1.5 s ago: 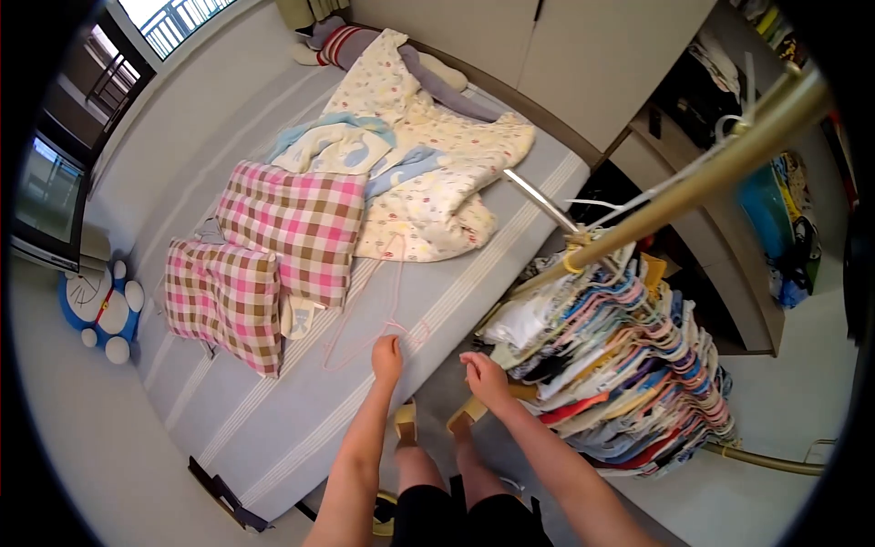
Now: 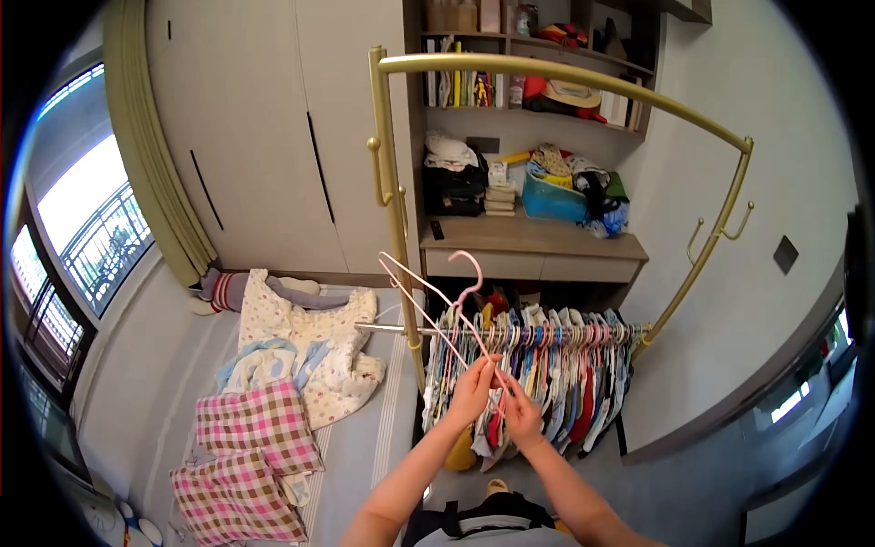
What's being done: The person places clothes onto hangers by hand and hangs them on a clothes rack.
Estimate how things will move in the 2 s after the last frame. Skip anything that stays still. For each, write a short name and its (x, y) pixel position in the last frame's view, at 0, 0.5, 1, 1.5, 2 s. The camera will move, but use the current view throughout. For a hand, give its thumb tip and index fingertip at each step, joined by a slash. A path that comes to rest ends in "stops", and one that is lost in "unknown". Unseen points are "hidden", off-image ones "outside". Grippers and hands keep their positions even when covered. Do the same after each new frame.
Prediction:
pink plastic hanger: (444, 317) (386, 259) (390, 270) (405, 278) (405, 278)
left hand: (489, 365)/(500, 357) (463, 331)/(466, 321) (469, 368)/(472, 360) (503, 343)/(483, 341) (505, 323)/(485, 326)
right hand: (507, 397)/(511, 377) (476, 277)/(467, 272) (493, 304)/(488, 292) (538, 339)/(541, 324) (537, 325)/(543, 312)

